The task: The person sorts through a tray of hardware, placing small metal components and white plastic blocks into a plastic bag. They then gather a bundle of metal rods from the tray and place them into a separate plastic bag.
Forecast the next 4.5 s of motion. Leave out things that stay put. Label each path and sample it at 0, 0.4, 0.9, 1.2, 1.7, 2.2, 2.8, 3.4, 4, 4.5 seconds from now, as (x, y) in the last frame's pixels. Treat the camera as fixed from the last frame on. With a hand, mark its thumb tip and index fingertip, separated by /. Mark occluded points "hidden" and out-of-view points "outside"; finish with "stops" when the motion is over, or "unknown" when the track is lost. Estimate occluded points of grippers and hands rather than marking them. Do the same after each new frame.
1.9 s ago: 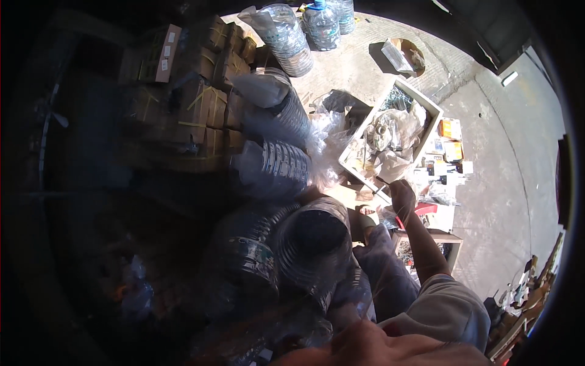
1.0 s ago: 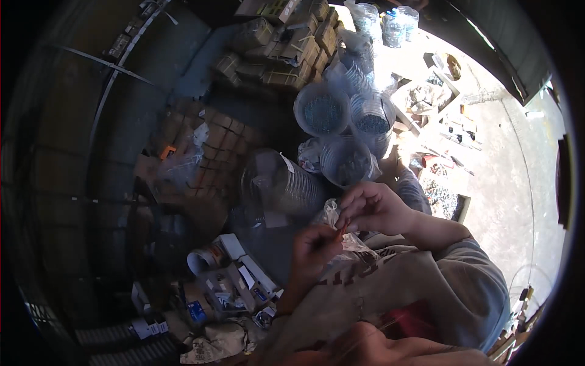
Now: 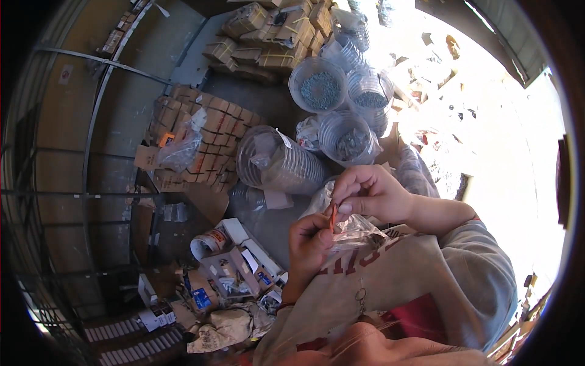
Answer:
small orange-brown stick: (333, 218) (332, 216) (328, 216) (326, 216) (327, 216) (331, 212) (337, 209) (337, 215) (329, 232) (313, 264)
clear plastic bag: (347, 229) (348, 227) (344, 227) (344, 226) (347, 225) (352, 225) (357, 223) (357, 227) (349, 243) (333, 281)
left hand: (327, 234)/(331, 228) (318, 226)/(334, 225) (315, 227)/(330, 225) (311, 224)/(329, 221) (312, 218)/(330, 216) (319, 225)/(331, 216) (332, 224)/(334, 217) (340, 229)/(332, 228) (334, 239)/(323, 242) (318, 272)/(315, 273)
right hand: (346, 207)/(336, 198) (345, 206)/(336, 198) (338, 203)/(329, 198) (338, 203)/(329, 200) (339, 204)/(329, 201) (343, 199)/(333, 195) (349, 198)/(337, 192) (350, 207)/(336, 198) (344, 225)/(330, 220) (321, 258)/(313, 256)

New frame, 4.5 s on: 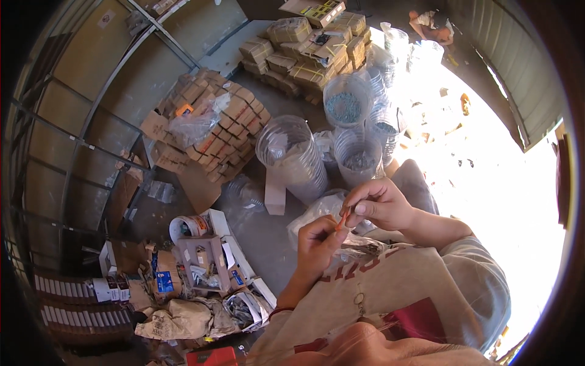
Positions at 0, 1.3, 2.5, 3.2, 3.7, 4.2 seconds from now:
small orange-brown stick: (344, 219) (464, 291) (459, 354) (452, 335) hidden hidden
clear plastic bag: (356, 244) (454, 309) (441, 365) (445, 346) (439, 338) (426, 326)
left hand: (344, 232)/(339, 235) (463, 299)/(450, 293) (449, 355)/(449, 351) (449, 340)/(460, 330) (446, 330)/(454, 321) (430, 310)/(428, 306)
right hand: (358, 207)/(349, 206) (472, 291)/(471, 285) (466, 361)/(471, 354) (452, 342)/(451, 339) (443, 356)/(441, 355) (435, 329)/(437, 321)

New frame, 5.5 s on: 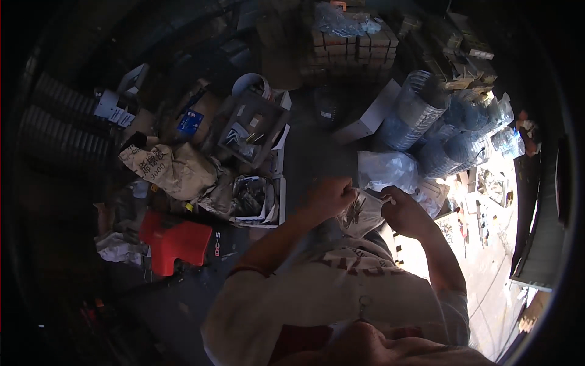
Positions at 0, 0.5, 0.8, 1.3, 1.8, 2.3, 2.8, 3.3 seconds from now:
clear plastic bag: (363, 209) (349, 162) (351, 155) (343, 120) (311, 80) (247, 126) (242, 138) (239, 138)
left hand: (350, 191)/(346, 193) (325, 149)/(327, 146) (320, 155)/(321, 155) (322, 140)/(322, 137) (286, 90)/(286, 88) (274, 91)/(270, 90) (264, 96)/(261, 96) (257, 105)/(254, 105)
right hand: (388, 217)/(386, 214) (375, 174)/(376, 169) (376, 152)/(378, 148) (365, 103)/(360, 100) (341, 68)/(336, 66) (285, 93)/(280, 86) (272, 93)/(266, 90) (266, 100)/(260, 98)

